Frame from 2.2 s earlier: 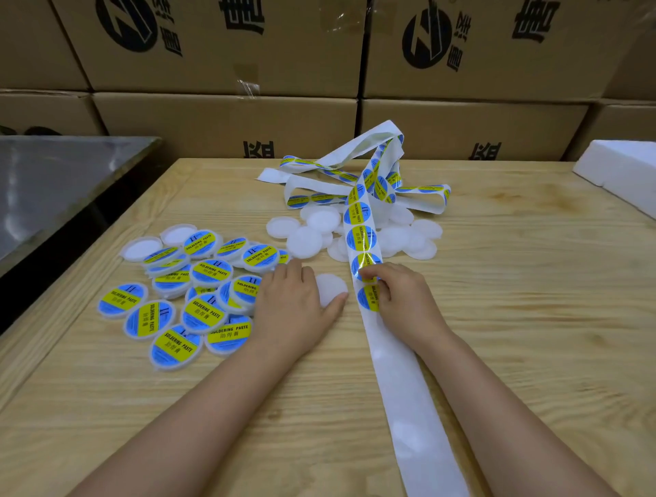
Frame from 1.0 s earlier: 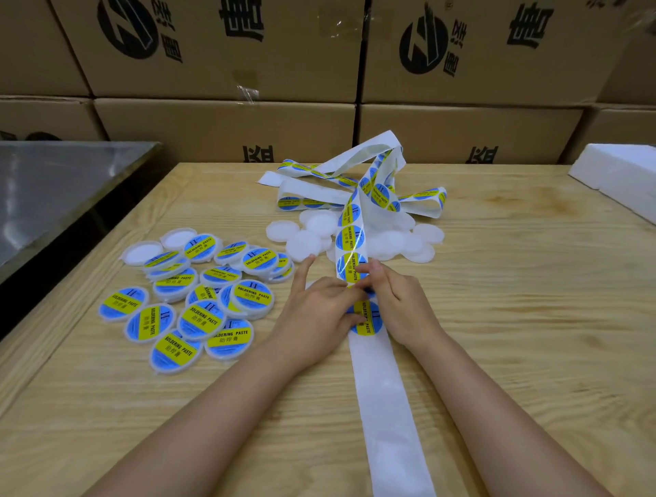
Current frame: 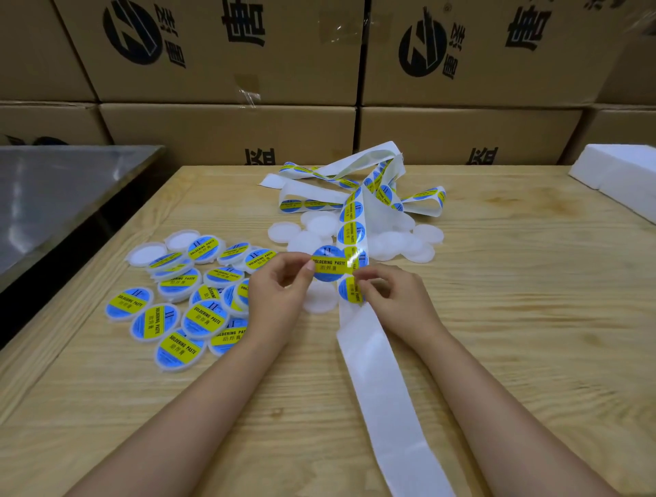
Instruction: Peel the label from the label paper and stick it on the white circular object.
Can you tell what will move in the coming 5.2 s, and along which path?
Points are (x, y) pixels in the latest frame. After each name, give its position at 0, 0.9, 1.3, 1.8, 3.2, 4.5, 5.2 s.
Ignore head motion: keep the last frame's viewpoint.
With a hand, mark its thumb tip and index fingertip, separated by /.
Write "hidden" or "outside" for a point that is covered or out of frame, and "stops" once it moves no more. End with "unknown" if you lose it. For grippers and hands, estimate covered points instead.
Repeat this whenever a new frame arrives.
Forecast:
white round plastic lid: (320, 296) (320, 295) (342, 284) (340, 276) (339, 281) (348, 271) (357, 286)
round blue and yellow label: (329, 263) (356, 257) (365, 225) (361, 228) (339, 280) (348, 271) (357, 286)
round blue and yellow label: (351, 289) (363, 279) (363, 279) (363, 279) hidden hidden hidden
left hand: (309, 263)/(313, 260) (327, 304)/(320, 258) (357, 301)/(339, 241) (320, 274)/(336, 267) (325, 275)/(333, 271) (329, 269)/(337, 263) (336, 278)/(349, 276)
right hand: (360, 284)/(351, 275) (369, 266)/(368, 271) (351, 280)/(365, 241) (370, 250)/(369, 244) (348, 277)/(356, 287) (333, 275)/(356, 266) (342, 270)/(355, 266)

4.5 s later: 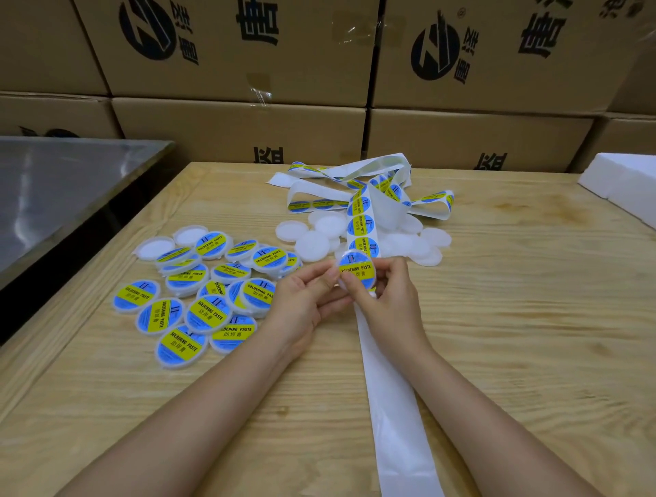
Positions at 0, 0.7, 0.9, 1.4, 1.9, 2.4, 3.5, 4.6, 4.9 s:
long label backing strip: (368, 328) (368, 328) (368, 328) (367, 304) (366, 304) (373, 299) (373, 299) (364, 309) (366, 314)
white round plastic lid: (356, 272) (365, 287) (356, 291) (263, 251) (255, 257) (246, 264) stops
white round plastic lid: hidden hidden hidden hidden hidden hidden (415, 269) (330, 304) hidden
round blue and yellow label: (356, 272) (365, 287) (356, 291) (264, 250) (255, 256) (246, 263) stops
round blue and yellow label: hidden hidden hidden (365, 277) (364, 278) (364, 269) (364, 269) (362, 287) (360, 300)
round blue and yellow label: (364, 248) (364, 248) (364, 248) (364, 248) (364, 248) (364, 248) (364, 248) (362, 257) (361, 274)
round blue and yellow label: (360, 225) (360, 225) (360, 225) (360, 225) (360, 225) (360, 225) (360, 225) (360, 232) (358, 250)
left hand: (337, 269)/(345, 263) (344, 278)/(357, 276) (341, 275)/(354, 278) (242, 230)/(252, 216) (236, 252)/(238, 217) (369, 317)/(384, 300) (363, 309)/(367, 280) (320, 284)/(329, 266) (362, 305)/(364, 261)
right hand: (341, 275)/(364, 267) (350, 271)/(363, 267) (359, 267)/(362, 277) (381, 267)/(369, 268) (376, 268)/(367, 273) (393, 272)/(390, 257) (398, 283)/(422, 245) (365, 281)/(360, 284) (367, 270)/(364, 291)

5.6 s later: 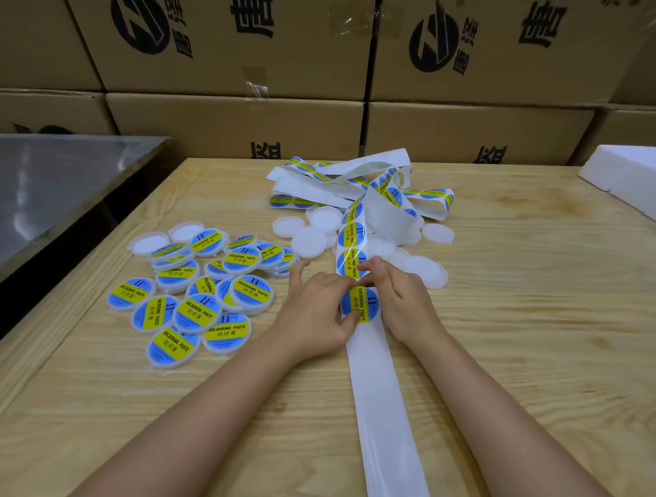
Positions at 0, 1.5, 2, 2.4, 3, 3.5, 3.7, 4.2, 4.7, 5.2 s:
long label backing strip: (361, 299) (367, 312) stops
white round plastic lid: hidden (325, 298) (341, 283) (346, 274) (343, 272) (344, 275) (345, 275) (345, 277) (341, 270) (359, 286)
round blue and yellow label: (360, 304) (361, 251) (361, 230) (366, 226) (349, 269) (347, 272) (346, 274) (345, 276) (341, 270) (360, 286)
round blue and yellow label: (353, 263) (364, 285) stops
round blue and yellow label: (352, 236) hidden (357, 250) stops
left hand: (357, 307)/(362, 276) (336, 294)/(328, 242) (358, 298)/(341, 236) (330, 270)/(348, 262) (328, 268)/(344, 261) (331, 268)/(347, 262) (332, 270)/(348, 265) (334, 270)/(348, 270) (328, 266)/(340, 266) (347, 278)/(361, 275)
right hand: (377, 258)/(354, 273) (373, 258)/(373, 264) (354, 269)/(365, 245) (361, 265)/(372, 240) (363, 264)/(357, 269) (359, 267)/(357, 275) (357, 268)/(356, 276) (355, 268)/(362, 278) (345, 270)/(363, 243) (356, 257)/(378, 275)

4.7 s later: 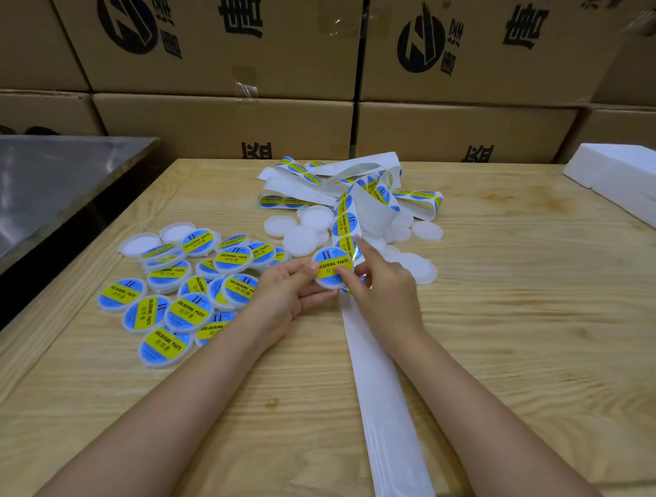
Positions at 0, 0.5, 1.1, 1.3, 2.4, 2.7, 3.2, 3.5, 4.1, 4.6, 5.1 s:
white round plastic lid: (332, 267) (350, 283) (331, 265) (331, 269) (333, 267) (229, 231) (202, 240) stops
white round plastic lid: (413, 266) (413, 266) (413, 266) (413, 266) (413, 266) (408, 267) (401, 268) (389, 252) (318, 284) (315, 290) (315, 290)
round blue and yellow label: (332, 267) (350, 283) (331, 264) (331, 268) (333, 266) (230, 230) (203, 239) (197, 240) stops
round blue and yellow label: (353, 281) (353, 281) (353, 281) (353, 281) (353, 281) (353, 281) (353, 281) (353, 281) (353, 279) (349, 297) (352, 304)
round blue and yellow label: (346, 247) (346, 247) (346, 247) (346, 247) (346, 247) (346, 247) (346, 247) (346, 247) (347, 248) (349, 266) (347, 254)
left hand: (319, 264)/(330, 264) (338, 275)/(352, 272) (314, 257)/(329, 258) (314, 260)/(332, 260) (311, 255)/(330, 253) (202, 219)/(216, 211) (192, 256)/(190, 225) (240, 225)/(247, 200) (309, 267)/(318, 257) (310, 275)/(323, 267) (348, 297)/(358, 270)
right hand: (336, 268)/(354, 240) (346, 255)/(368, 272) (335, 269)/(345, 261) (349, 261)/(348, 267) (377, 246)/(374, 258) (386, 259)/(408, 237) (396, 271)/(406, 254) (365, 257)/(405, 218) (347, 270)/(344, 253) (370, 280)/(356, 280) (357, 266)/(349, 275)

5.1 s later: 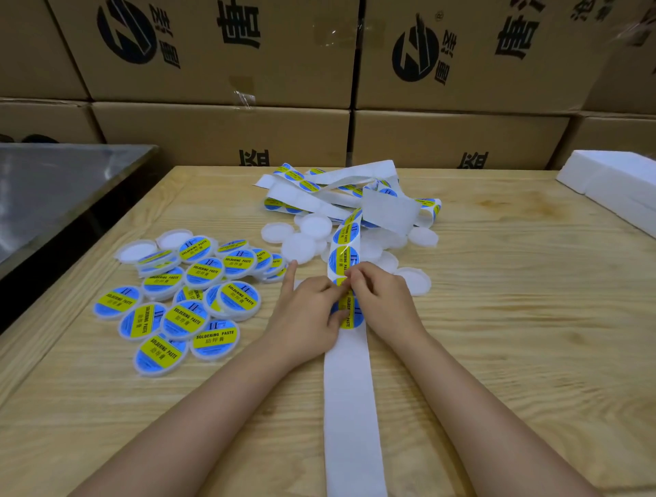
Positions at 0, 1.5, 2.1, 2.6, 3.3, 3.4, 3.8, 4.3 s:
white round plastic lid: (311, 296) (311, 296) (317, 298) (333, 277) stops
round blue and yellow label: (348, 310) (336, 261) (339, 253) (357, 225) (331, 272) stops
round blue and yellow label: (343, 260) (349, 276) stops
left hand: (345, 304)/(354, 276) (301, 277)/(325, 253) (326, 307)/(304, 268) (328, 277)/(316, 246) (312, 267)/(327, 262) (312, 267)/(327, 262) (315, 270)/(329, 266) (318, 272)/(332, 270)
right hand: (354, 272)/(345, 281) (345, 271)/(349, 276) (349, 269)/(353, 267) (346, 270)/(359, 244) (344, 259)/(348, 281) (345, 259)/(350, 283) (344, 260)/(353, 286) (343, 265)/(354, 287)

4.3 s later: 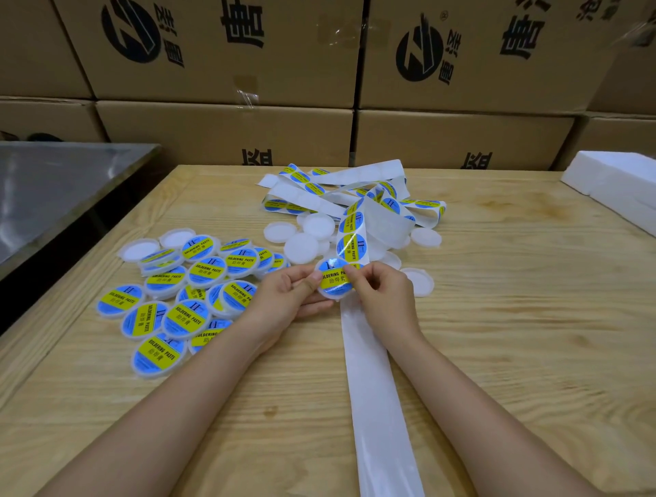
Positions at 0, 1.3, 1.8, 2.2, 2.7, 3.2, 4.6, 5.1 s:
white round plastic lid: (334, 278) (352, 287) (332, 273) (334, 272) (230, 252) (226, 269) stops
white round plastic lid: (417, 282) (417, 282) (417, 282) (417, 282) (406, 277) (394, 261) (299, 281) (299, 289)
round blue and yellow label: (334, 278) (353, 287) (332, 273) (335, 271) (232, 251) (226, 268) stops
round blue and yellow label: (352, 277) (352, 277) (352, 277) (352, 277) (352, 277) (352, 277) (350, 307) (356, 310)
left hand: (321, 272)/(335, 270) (337, 283)/(350, 281) (312, 263)/(330, 266) (313, 259)/(326, 251) (204, 242)/(214, 236) (214, 238)/(212, 221) (341, 301)/(349, 272) (349, 305)/(364, 276)
right hand: (346, 265)/(356, 287) (336, 265)/(364, 281) (339, 268)/(346, 270) (354, 260)/(348, 263) (397, 280)/(412, 262) (379, 253)/(391, 241) (365, 292)/(346, 279) (359, 264)/(352, 283)

